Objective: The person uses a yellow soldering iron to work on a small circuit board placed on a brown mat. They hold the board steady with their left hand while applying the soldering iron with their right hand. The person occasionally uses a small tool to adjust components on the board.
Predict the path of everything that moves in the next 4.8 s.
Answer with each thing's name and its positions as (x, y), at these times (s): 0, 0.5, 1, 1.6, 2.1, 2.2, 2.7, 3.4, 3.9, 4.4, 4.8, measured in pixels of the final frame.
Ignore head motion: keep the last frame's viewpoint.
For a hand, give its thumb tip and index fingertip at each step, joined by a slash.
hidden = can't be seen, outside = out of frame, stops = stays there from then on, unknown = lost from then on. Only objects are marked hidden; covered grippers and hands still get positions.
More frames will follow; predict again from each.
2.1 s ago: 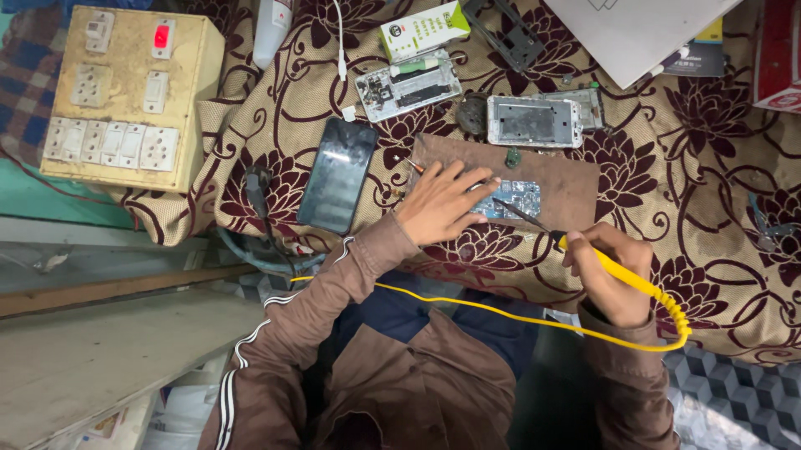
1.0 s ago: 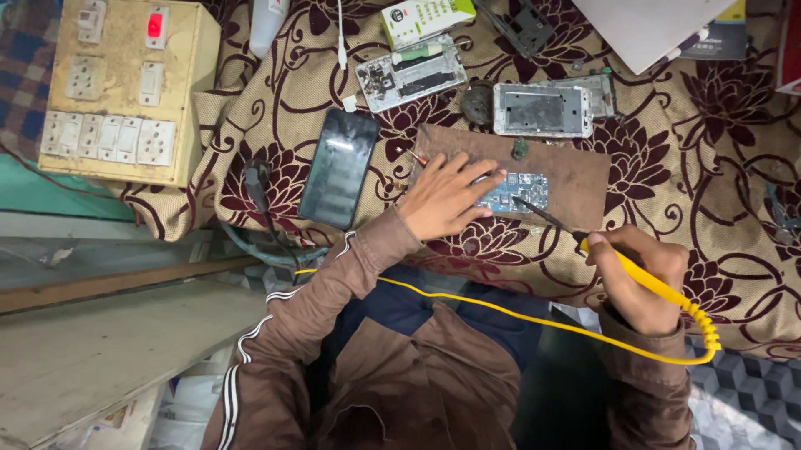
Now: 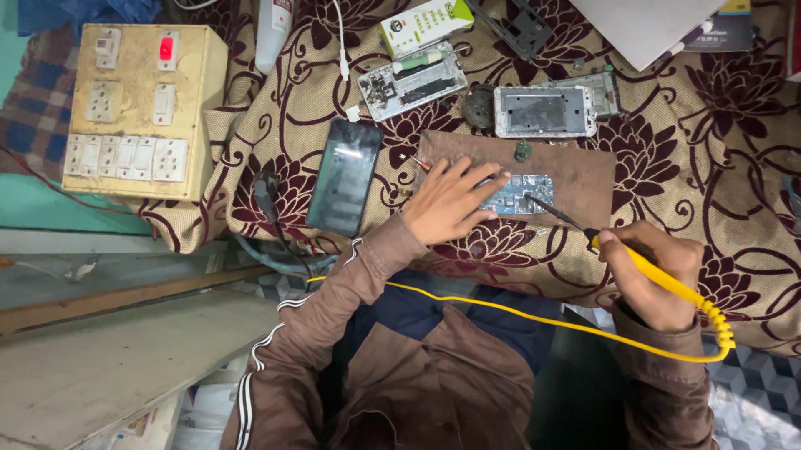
yellow soldering iron: (608, 246) (607, 247) (602, 250) (599, 249) (601, 242) (601, 242) (601, 236) (602, 235) (615, 232) (625, 233) (630, 216)
right hand: (606, 236)/(606, 245) (606, 240)/(605, 245) (591, 244)/(598, 241) (588, 245)/(592, 249) (593, 231)/(599, 242) (589, 236)/(593, 241) (594, 224)/(597, 227) (591, 229)/(596, 230) (606, 227)/(610, 226) (614, 230)/(620, 226) (607, 222)/(621, 208)

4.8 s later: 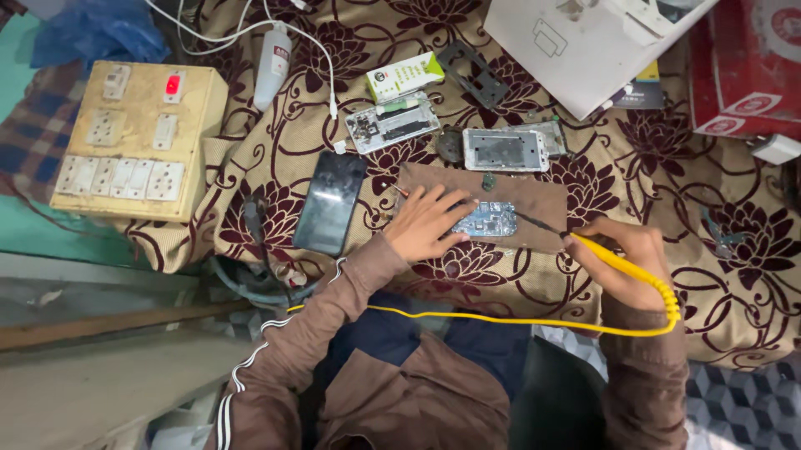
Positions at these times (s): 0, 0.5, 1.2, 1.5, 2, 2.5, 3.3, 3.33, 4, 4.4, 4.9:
yellow soldering iron: (584, 244) (577, 237) (542, 282) (535, 292) (528, 306) (522, 309) (515, 306) (516, 307) (532, 295) stops
left hand: (465, 239)/(474, 203) (468, 234)/(479, 199) (463, 241)/(473, 208) (463, 248)/(474, 213) stops
right hand: (565, 250)/(576, 237) (564, 246)/(565, 227) (534, 282)/(549, 271) (538, 294)/(542, 282) (532, 304)/(536, 296) (527, 308)/(530, 300) (521, 307)/(521, 299) (522, 306)/(520, 299) (537, 289)/(534, 289) (531, 289)/(535, 286) (543, 287)/(531, 290)

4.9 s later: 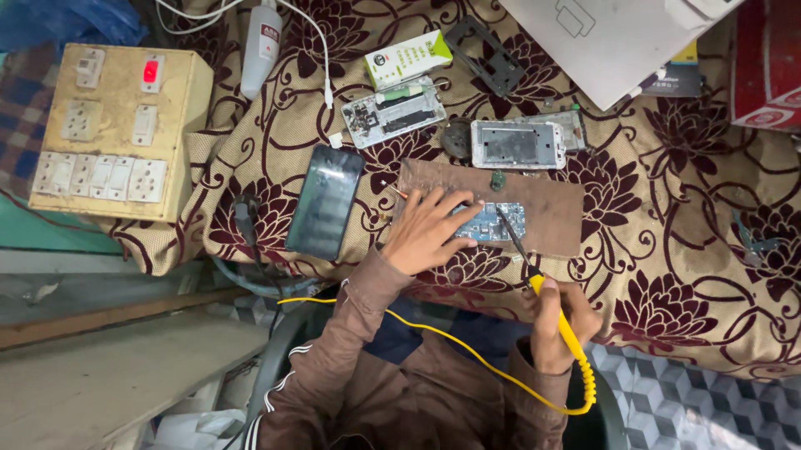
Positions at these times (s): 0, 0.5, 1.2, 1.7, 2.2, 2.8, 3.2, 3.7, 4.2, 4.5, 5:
right hand: (551, 283)/(538, 285) (541, 281)/(541, 276) (549, 279)/(536, 282) (531, 276)/(538, 269) (528, 283)/(532, 276) (529, 281)/(534, 275) (529, 282)/(534, 274) (530, 279)/(533, 272) (534, 283)/(535, 274) (542, 281)/(543, 274) (541, 280)/(545, 275)

